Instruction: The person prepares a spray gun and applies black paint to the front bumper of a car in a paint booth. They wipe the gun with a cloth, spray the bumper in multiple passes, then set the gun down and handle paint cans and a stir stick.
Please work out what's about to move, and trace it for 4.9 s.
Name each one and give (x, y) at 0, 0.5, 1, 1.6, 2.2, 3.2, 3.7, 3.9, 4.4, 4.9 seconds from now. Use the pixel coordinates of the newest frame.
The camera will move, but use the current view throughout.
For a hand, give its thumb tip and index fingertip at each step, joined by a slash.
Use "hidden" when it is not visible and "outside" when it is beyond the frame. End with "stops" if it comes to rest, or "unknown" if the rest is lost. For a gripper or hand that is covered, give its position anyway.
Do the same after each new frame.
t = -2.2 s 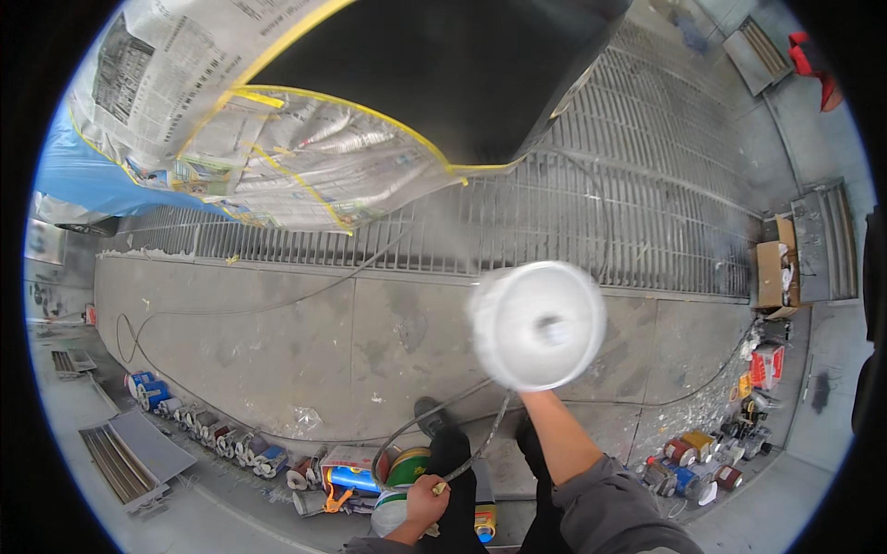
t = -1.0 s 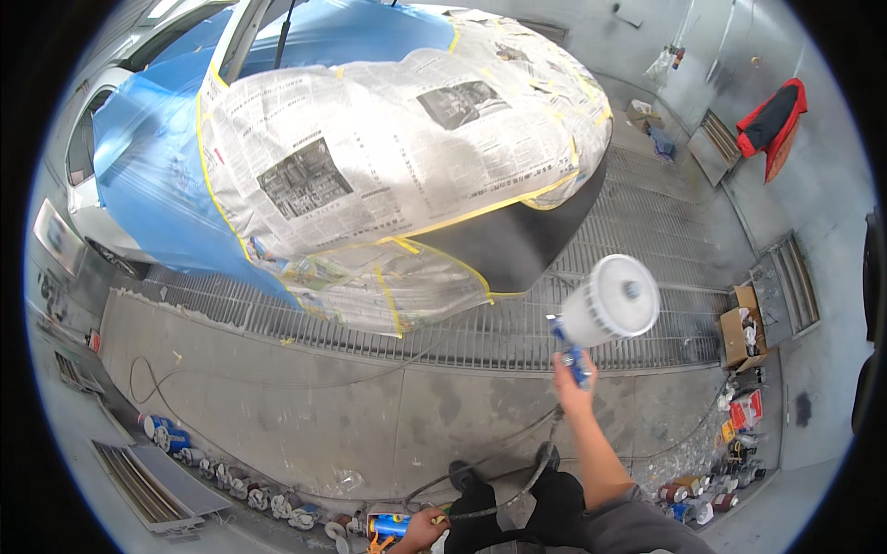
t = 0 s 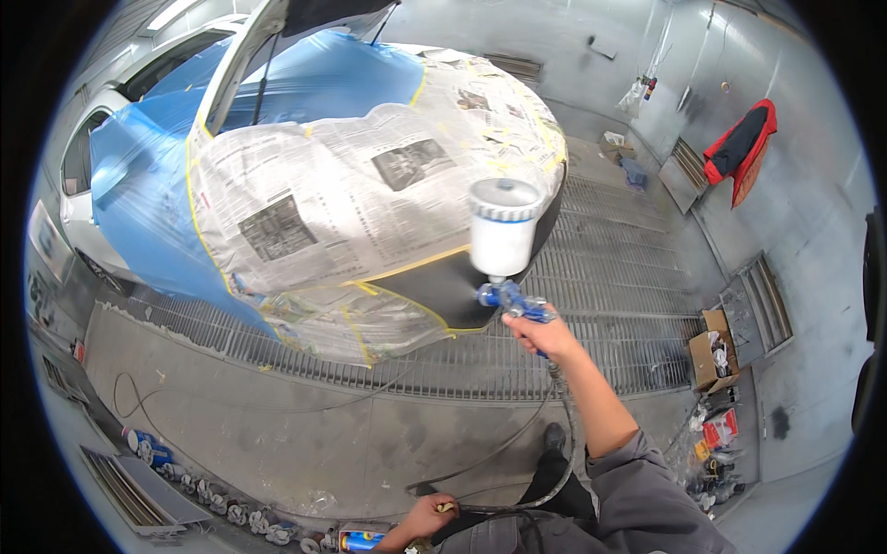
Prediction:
blue spray gun with white cup: (504, 266) (623, 201) (631, 132) (622, 175) (601, 288) (603, 303) (602, 279) (606, 270) (581, 349) (601, 277)
black air hose: (561, 482) (665, 359) (690, 282) (690, 312) (669, 342) (636, 351) (619, 348) (620, 347) (632, 355) (632, 325)
yellow cloth: (443, 508) (578, 429) (634, 373) (659, 380) (662, 412) (655, 397) (658, 396) (658, 394) (658, 390) (656, 377)
round paint cup lid: (506, 194) (627, 155) (631, 87) (617, 138) (586, 274) (602, 301) (623, 257) (624, 249) (581, 355) (612, 269)
left hand: (452, 513)/(455, 514) (585, 433)/(585, 432) (641, 374)/(641, 372) (663, 379)/(663, 379) (664, 407)/(661, 411) (656, 393)/(654, 396) (657, 392)/(655, 394) (657, 390)/(654, 392) (657, 387)/(653, 388) (655, 374)/(653, 376)
right hand: (504, 318)/(514, 327) (622, 234)/(630, 245) (632, 159)/(632, 167) (629, 206)/(629, 210) (623, 305)/(615, 301) (596, 303)/(590, 301) (592, 298)/(588, 298) (592, 293)/(591, 293) (588, 343)/(580, 338) (600, 286)/(596, 282)

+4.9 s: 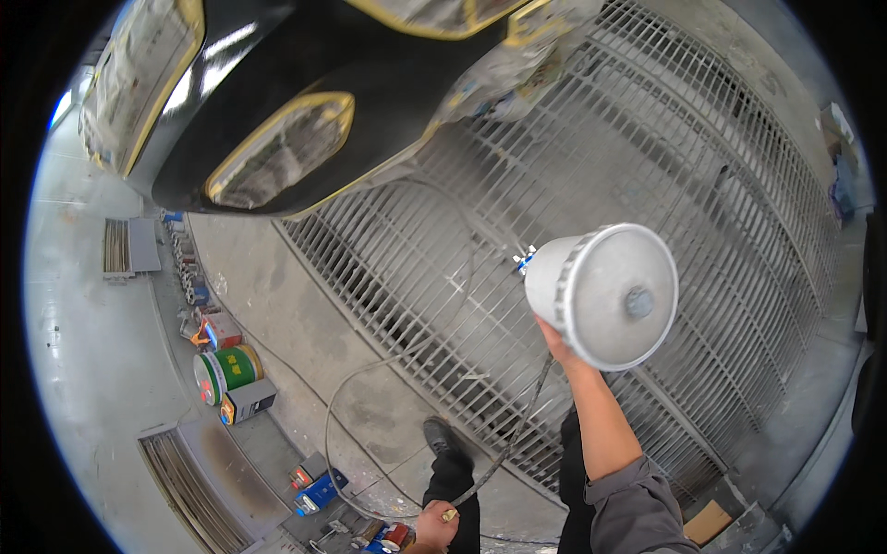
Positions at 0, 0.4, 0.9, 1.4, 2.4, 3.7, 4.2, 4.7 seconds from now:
blue spray gun with white cup: (575, 288) (723, 167) (668, 111) (737, 22) (726, 32) outside (734, 13) outside
black air hose: (516, 436) (591, 384) (782, 352) (816, 188) (788, 92) (752, 25) (777, 48) (755, 27)
yellow cloth: (449, 515) (495, 500) (697, 431) (763, 306) (821, 156) (806, 98) (809, 95) (826, 106)
round paint cup lid: (622, 296) (779, 147) (652, 99) (742, 2) (724, 31) outside (733, 13) outside
left hand: (457, 513)/(455, 508) (506, 501)/(506, 501) (712, 426)/(707, 429) (776, 298)/(767, 310) (801, 140)/(800, 144) (807, 97)/(807, 98) stops
right hand: (543, 305)/(551, 289) (666, 204)/(666, 216) (715, 166)/(693, 147) (752, 53)/(752, 56) (734, 36)/(719, 29) outside (727, 9)/(713, 5) outside

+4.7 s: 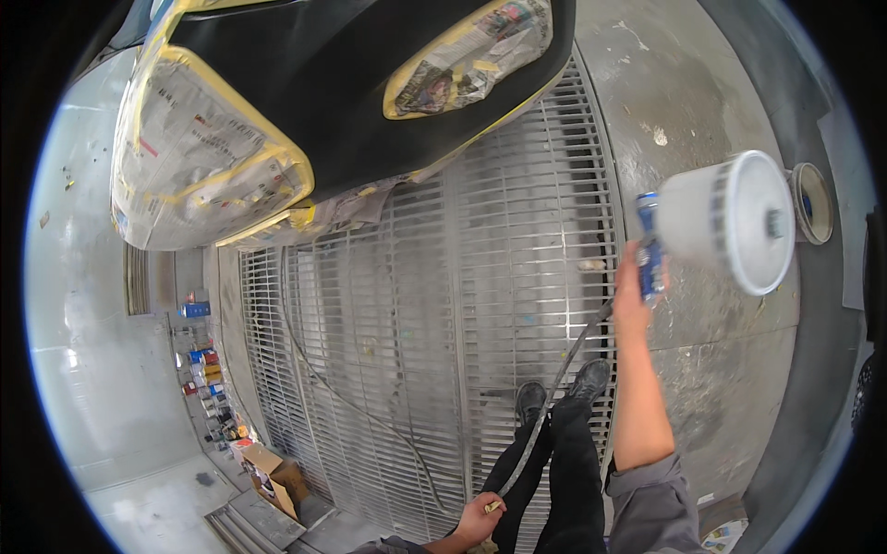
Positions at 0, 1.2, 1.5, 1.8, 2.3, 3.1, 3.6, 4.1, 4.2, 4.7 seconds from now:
blue spray gun with white cup: (689, 226) (701, 156) (721, 137) (600, 318) (763, 9) hidden hidden hidden hidden hidden
black air hose: (543, 415) (570, 380) (556, 367) (553, 466) (634, 501) (711, 550) (868, 276) hidden hidden hidden
yellow cloth: (486, 540) (484, 525) (479, 504) (496, 533) (468, 504) (429, 476) (569, 518) (752, 453) (739, 488) (759, 505)
round paint cup lid: (761, 223) (749, 123) (788, 118) (607, 331) hidden hidden hidden hidden hidden hidden
left hand: (501, 507)/(503, 507) (497, 503)/(500, 504) (495, 500)/(498, 502) (524, 493)/(527, 495) (481, 513)/(481, 512) (444, 484)/(446, 477) (607, 453)/(596, 455) (753, 416)/(745, 406) (731, 447)/(723, 444) (754, 495)/(747, 499)
right hand: (625, 248)/(628, 259) (653, 193)/(649, 212) (654, 169)/(648, 193) (590, 288)/(587, 266) (739, 142)/(748, 167) unknown

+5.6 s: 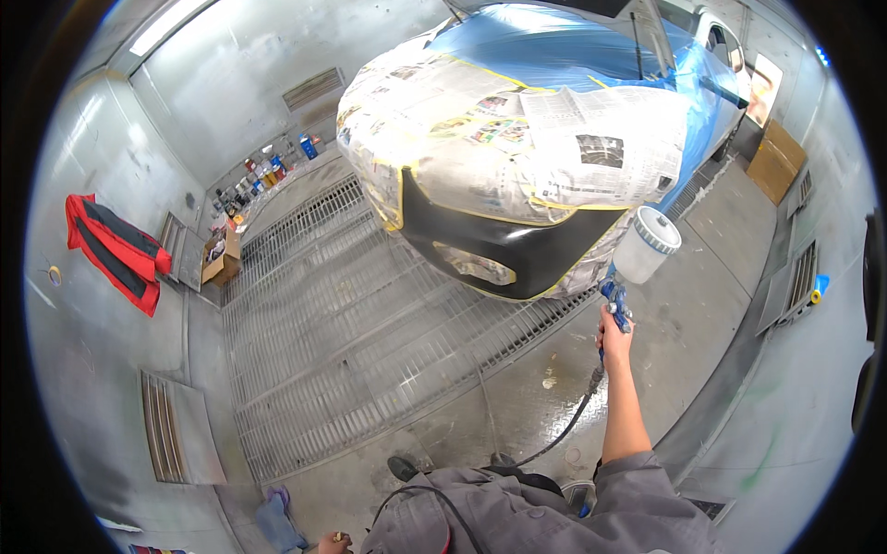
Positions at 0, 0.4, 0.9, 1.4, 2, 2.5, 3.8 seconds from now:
blue spray gun with white cup: (631, 270) (504, 250) (431, 249) (349, 219) (278, 167) (283, 140) (267, 141)
black air hose: (561, 435) (501, 422) (414, 391) (344, 323) (285, 246) (284, 211) (273, 171)
yellow cloth: (341, 540) (309, 519) (279, 497) (225, 411) (210, 307) (211, 275) (213, 236)
round paint cup lid: (658, 229) (557, 198) (506, 207) (409, 200) (317, 152) (308, 125) (271, 127)
left hand: (351, 529)/(346, 527) (334, 516)/(332, 514) (267, 473)/(266, 472) (220, 384)/(222, 388) (207, 288)/(210, 292) (207, 260)/(209, 265) (217, 234)/(213, 231)
right hand: (604, 307)/(604, 320) (514, 292)/(517, 304) (445, 288)/(446, 297) (374, 250)/(373, 260) (300, 192)/(299, 198) (301, 153)/(303, 161) (273, 152)/(276, 146)

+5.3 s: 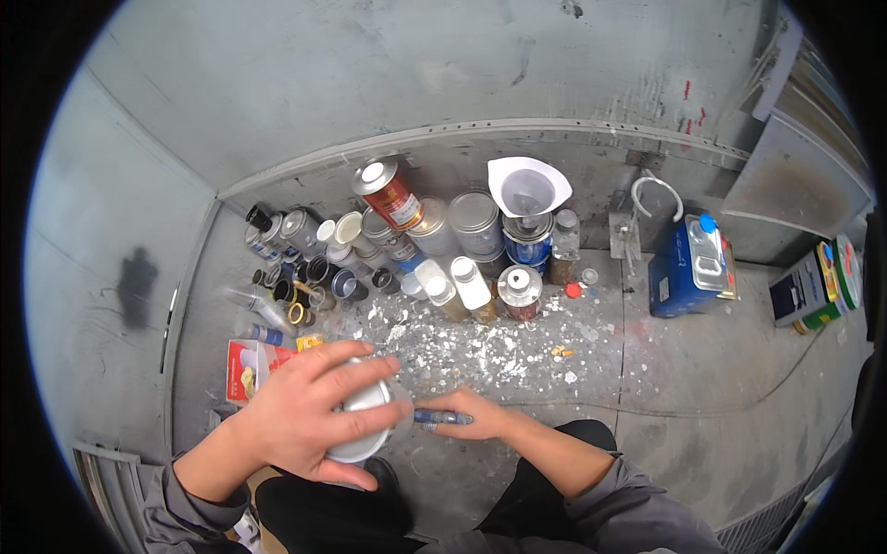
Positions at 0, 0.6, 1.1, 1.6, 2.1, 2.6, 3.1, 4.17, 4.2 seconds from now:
blue spray gun with white cup: (388, 415) (642, 258) (657, 205) (671, 194) (651, 210) stops
black air hose: (665, 413) (664, 414) (582, 413) (587, 407) (551, 421) stops
round paint cup lid: (355, 418) (389, 250) (322, 488) (364, 418) (334, 416) stops
white paper cone strainer: (251, 359) (251, 359) (251, 359) (251, 359) (251, 358) (262, 363) (262, 365) (235, 360) (230, 355)
left hand: (384, 471)/(403, 396) (355, 210)/(384, 206) (288, 477)/(316, 467) (336, 422)/(357, 419) (248, 366)/(248, 359) (263, 377)/(264, 377) (271, 380)/(272, 378) (238, 366)/(237, 367) (238, 363)/(237, 364)
right hand: (435, 424)/(415, 398) (583, 318)/(594, 298) (649, 241)/(652, 238) (664, 256)/(671, 252) (663, 371)/(671, 361) (660, 392)/(667, 383) (663, 388)/(670, 380) (583, 406)/(590, 383) (573, 405)/(580, 382)

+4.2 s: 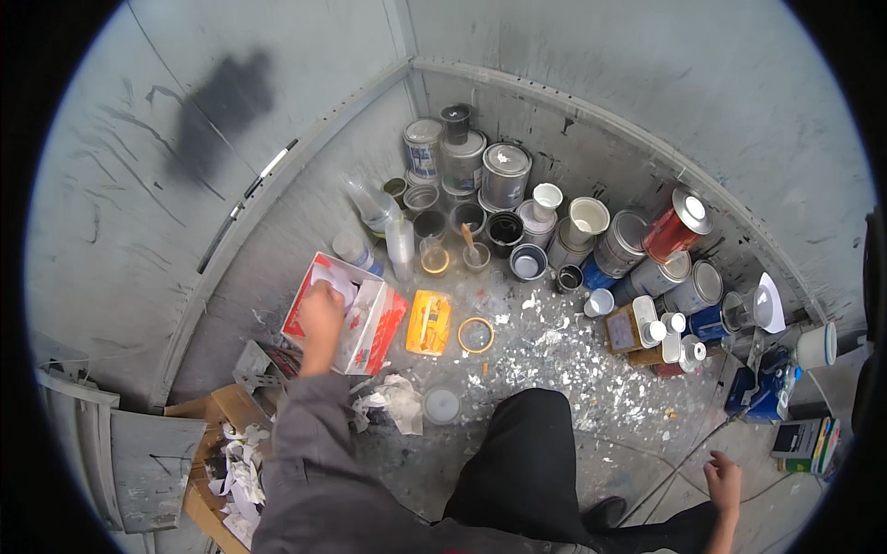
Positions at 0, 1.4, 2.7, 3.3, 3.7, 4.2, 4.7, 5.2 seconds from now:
white paper cone strainer: (333, 284) (857, 348) (812, 373) (812, 373) hidden hidden hidden hidden
small crumpled white wipe: (367, 404) hidden (355, 393) stops
large stained white rag: (402, 403) (402, 403) (402, 403) (414, 391) (363, 405) (423, 454) (414, 431) (422, 427)
metal stir stick: hidden hidden (310, 367) (310, 367) (296, 339) (281, 304) (290, 347) (314, 339)
left hand: (332, 295)/(329, 294) (827, 365)/(841, 357) (355, 400)/(354, 397) (415, 400)/(394, 395) (358, 411)/(349, 401) (399, 444)/(402, 433) (393, 428)/(397, 419) (402, 422)/(408, 414)
right hand: (707, 467)/(712, 451) (655, 413)/(649, 406) (578, 436)/(578, 427) (511, 450)/(508, 427) (465, 411)/(459, 395) (253, 359)/(257, 343) (259, 371)/(261, 363) (280, 360)/(287, 357)

